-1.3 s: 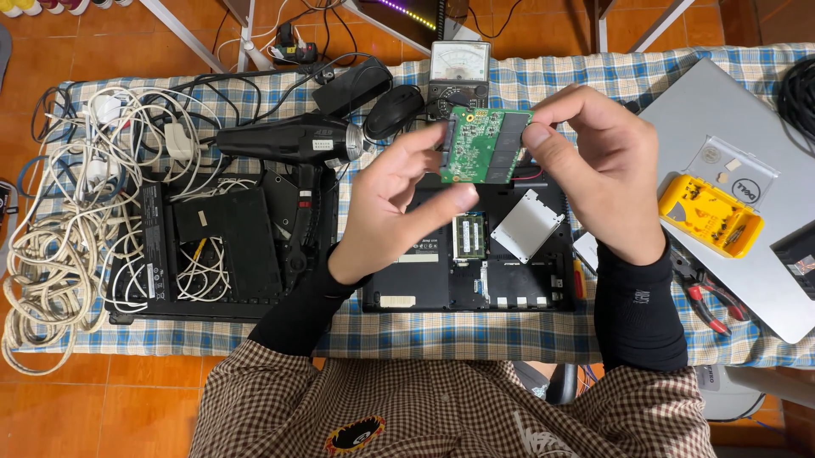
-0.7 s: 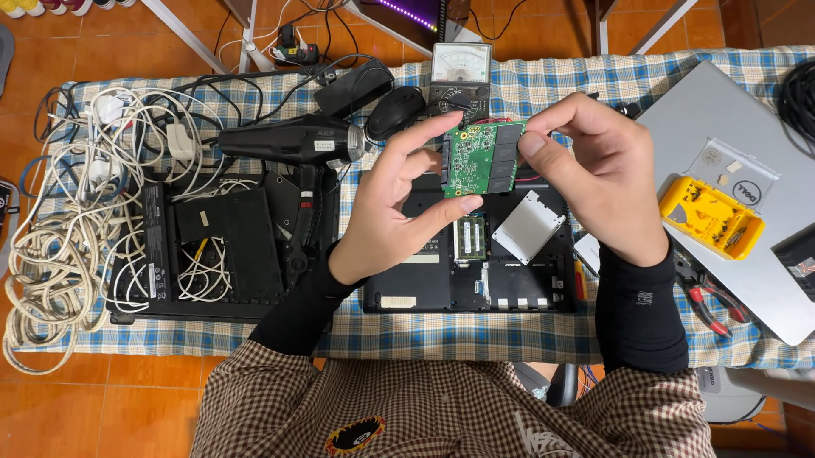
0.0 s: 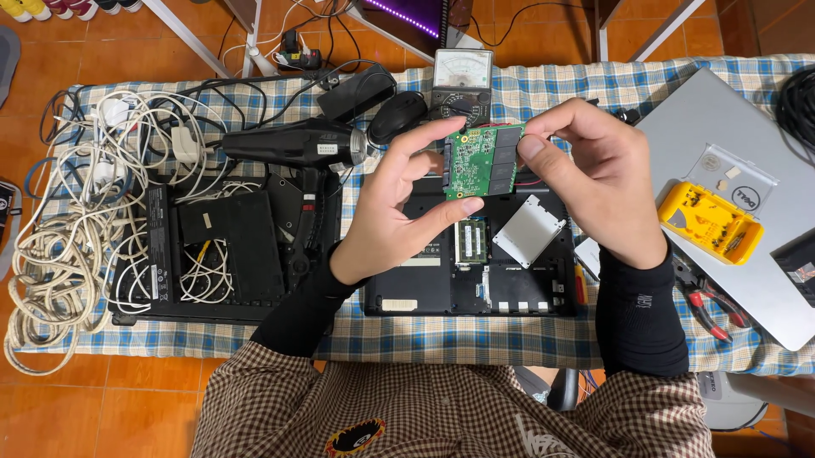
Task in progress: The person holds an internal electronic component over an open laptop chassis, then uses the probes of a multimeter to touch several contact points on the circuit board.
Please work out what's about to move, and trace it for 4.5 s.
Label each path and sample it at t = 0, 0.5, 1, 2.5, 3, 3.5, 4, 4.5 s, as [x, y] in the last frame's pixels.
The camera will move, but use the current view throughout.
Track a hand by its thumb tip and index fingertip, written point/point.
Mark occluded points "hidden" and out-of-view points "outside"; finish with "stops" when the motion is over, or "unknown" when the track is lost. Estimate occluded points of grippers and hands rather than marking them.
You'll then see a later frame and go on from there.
green SSD circuit board: [483, 162] [481, 158] [477, 155] [467, 150] [468, 150] [472, 154] stops
left hand: [475, 212]/[454, 128] [472, 205]/[452, 124] [470, 201]/[449, 119] [457, 178]/[438, 110] [454, 181]/[435, 108] [456, 187]/[443, 123] stops
right hand: [528, 148]/[527, 140] [525, 148]/[525, 140] [520, 150]/[513, 146] [504, 173]/[497, 155] [502, 179]/[497, 156] [502, 180]/[501, 163] stops

